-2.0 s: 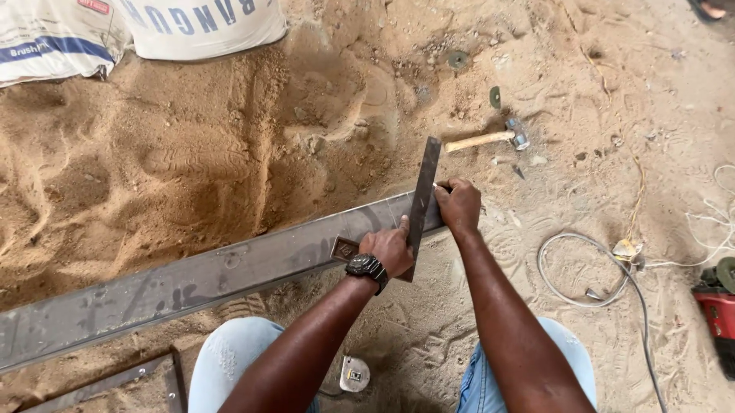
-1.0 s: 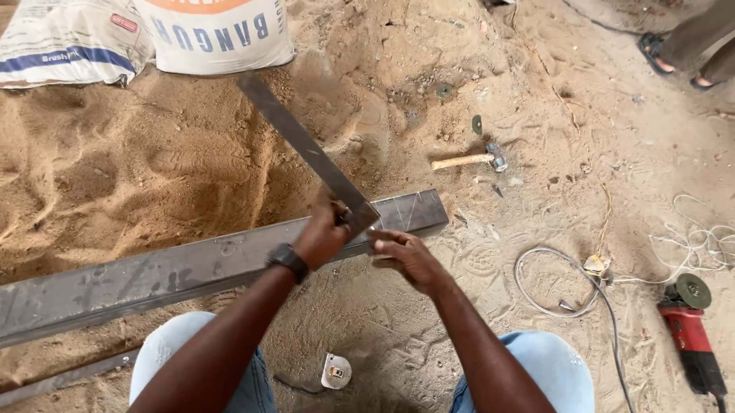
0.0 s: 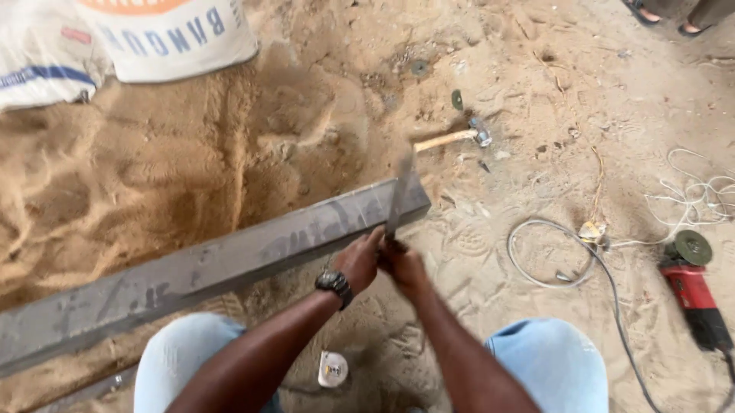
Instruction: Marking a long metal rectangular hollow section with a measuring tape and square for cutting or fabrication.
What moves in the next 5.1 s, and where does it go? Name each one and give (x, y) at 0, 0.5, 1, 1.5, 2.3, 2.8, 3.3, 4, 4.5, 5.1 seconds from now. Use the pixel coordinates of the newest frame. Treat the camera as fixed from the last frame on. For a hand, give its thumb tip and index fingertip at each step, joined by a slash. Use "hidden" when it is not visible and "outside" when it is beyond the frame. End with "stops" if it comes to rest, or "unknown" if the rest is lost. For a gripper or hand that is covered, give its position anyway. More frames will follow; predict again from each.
steel try square: (396, 209) (389, 233) (385, 253) (424, 213) (368, 222) (368, 193) (380, 198) (379, 192) stops
small white chalk piece: hidden hidden hidden hidden hidden hidden (497, 115) (391, 181) stops
left hand: (375, 253)/(385, 232) (353, 277)/(347, 255) (364, 270)/(354, 272) (375, 260)/(366, 270) (346, 262)/(349, 262) (346, 246)/(346, 248) (353, 244)/(334, 252) (353, 239)/(323, 253) stops
right hand: (388, 243)/(383, 242) (379, 249)/(379, 246) (396, 248)/(397, 245) (406, 240)/(406, 240) (378, 256)/(378, 266) (375, 219)/(380, 233) (482, 124)/(466, 136) (399, 183)/(395, 176) (393, 181)/(394, 177) (392, 182)/(392, 177)

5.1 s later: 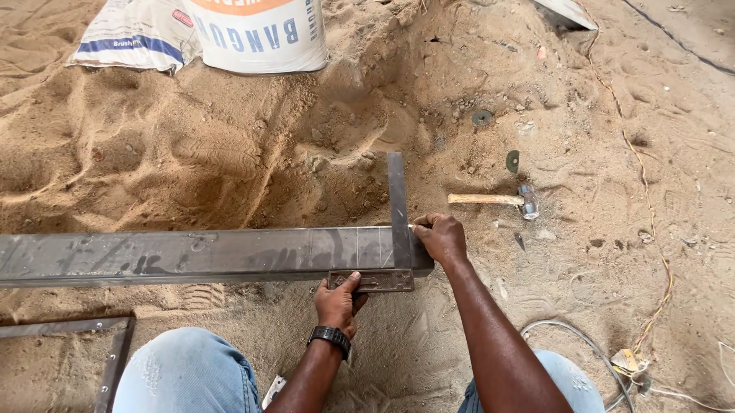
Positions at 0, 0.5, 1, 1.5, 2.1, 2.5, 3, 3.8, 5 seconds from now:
steel try square: (400, 235) (401, 236) (400, 234) (402, 234) (401, 236) (403, 233) (409, 250) (402, 252) (395, 247)
left hand: (355, 276)/(325, 279) (355, 276)/(325, 279) (356, 275)/(326, 279) (357, 274)/(329, 276) (357, 275)/(332, 275) (356, 283)/(347, 276) (346, 283)/(334, 271) (347, 274)/(340, 264) (347, 274)/(340, 263)
right hand: (417, 229)/(420, 224) (417, 231)/(416, 227) (429, 269)/(427, 270) (419, 229)/(420, 221) (423, 269)/(422, 268) (423, 297)/(420, 295) (385, 279)/(385, 273) (400, 272)/(392, 266) (399, 270)/(389, 266)

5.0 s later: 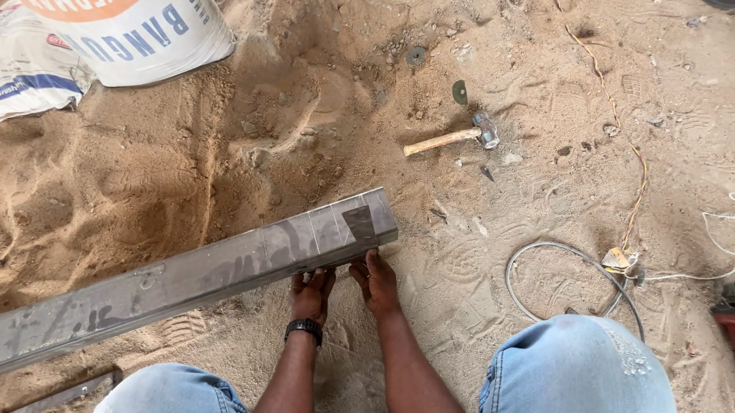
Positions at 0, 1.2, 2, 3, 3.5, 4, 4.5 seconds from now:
steel try square: (363, 229) (362, 225) (369, 227) (367, 230) (387, 244) (317, 251) (322, 280)
small white chalk piece: hidden (380, 249) (379, 247) (379, 254) (400, 267) (371, 266) (389, 249)
left hand: (322, 271)/(312, 262) (321, 269)/(310, 260) (324, 270)/(314, 263) (321, 275)/(311, 266) (323, 289)/(312, 279) (298, 297)/(298, 292) (284, 304)/(284, 296)
right hand: (372, 251)/(364, 249) (378, 253)/(380, 249) (380, 249)/(381, 249) (379, 259)/(381, 255) (404, 256)/(409, 253) (389, 264)/(385, 259) (388, 243)/(385, 240)

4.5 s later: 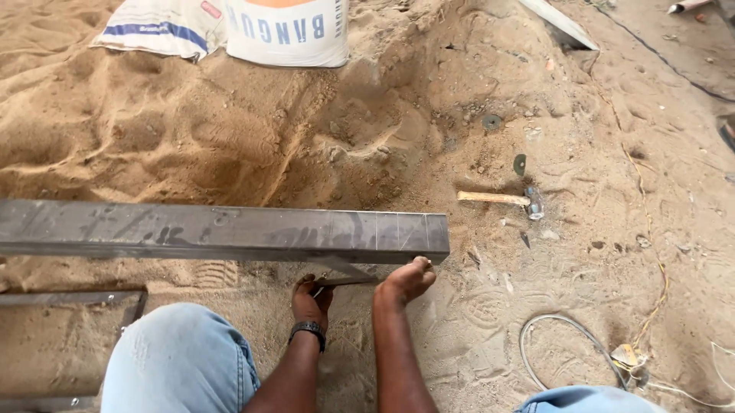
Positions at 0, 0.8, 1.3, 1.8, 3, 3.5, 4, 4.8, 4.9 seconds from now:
steel try square: (350, 273) (373, 260) (370, 254) (369, 252) (366, 251) (368, 249) stops
small white chalk piece: (427, 264) (437, 258) hidden hidden (368, 281) (367, 284) (376, 278) (377, 272) (377, 271)
left hand: (309, 282)/(312, 275) (310, 277)/(305, 270) (312, 278)/(303, 271) (308, 268)/(299, 263) (312, 269)/(305, 260) stops
right hand: (428, 258)/(426, 255) (455, 281)/(454, 276) (424, 282)/(425, 277) (414, 293)/(415, 288) (374, 275)/(374, 271) (372, 276)/(374, 272) (376, 281)/(376, 278) (373, 276)/(377, 274) (374, 275)/(378, 274)

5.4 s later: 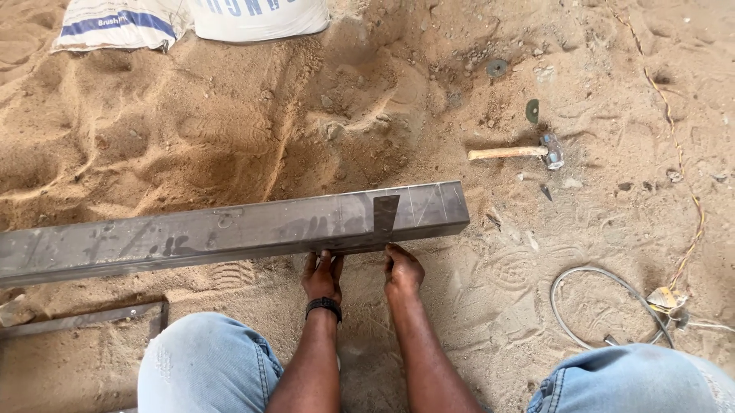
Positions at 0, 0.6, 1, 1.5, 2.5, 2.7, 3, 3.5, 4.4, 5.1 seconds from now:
steel try square: (385, 220) (386, 220) (385, 221) (384, 220) (390, 231) (357, 256) (357, 267) (343, 283) (605, 183) (539, 204)
long rectangular steel tube: (234, 232) (234, 232) (234, 232) (234, 232) (234, 232) (234, 232) (234, 232) (234, 232) (234, 232) (276, 213)
small white chalk piece: (389, 244) (410, 241) (391, 246) (390, 244) (456, 235) (478, 221) (533, 163) hidden hidden hidden
left hand: (327, 252)/(314, 247) (327, 252)/(316, 245) (327, 253)/(316, 245) (327, 254)/(316, 246) (327, 251)/(318, 243) (325, 253)/(320, 245) (330, 252)/(333, 244) (365, 204)/(379, 199) (325, 207)/(314, 179) (347, 192)/(338, 198)
right hand: (389, 247)/(391, 244) (402, 244)/(405, 241) (391, 252)/(393, 248) (391, 248)/(394, 246) (449, 227)/(450, 227) (472, 225)/(467, 222) (531, 163)/(532, 163) outside (630, 221)/(618, 237) (473, 162)/(476, 193)

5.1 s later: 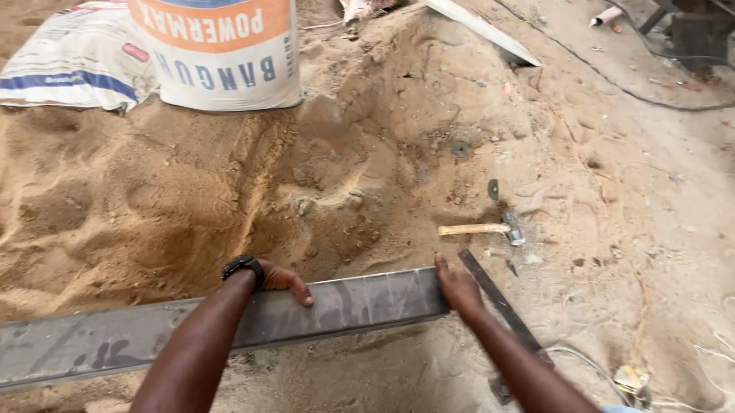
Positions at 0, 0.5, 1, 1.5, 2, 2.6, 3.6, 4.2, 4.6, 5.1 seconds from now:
steel try square: (513, 321) (513, 321) (513, 321) (513, 321) (513, 321) hidden (449, 332) (420, 310) (420, 303) (424, 305)
long rectangular steel tube: (230, 324) (227, 326) (219, 337) (220, 384) outside hidden (273, 388) stops
left hand: (315, 299)/(303, 299) (311, 301)/(301, 302) (308, 325)/(302, 306) (320, 394)/(311, 329) outside/(75, 375) unknown
right hand: (441, 257)/(444, 286) (440, 262)/(439, 294) (453, 279)/(446, 295) (545, 309)/(523, 323) (398, 260)/(413, 250) (167, 260)/(186, 249) (474, 378)/(458, 382) outside outside outside/(495, 408)

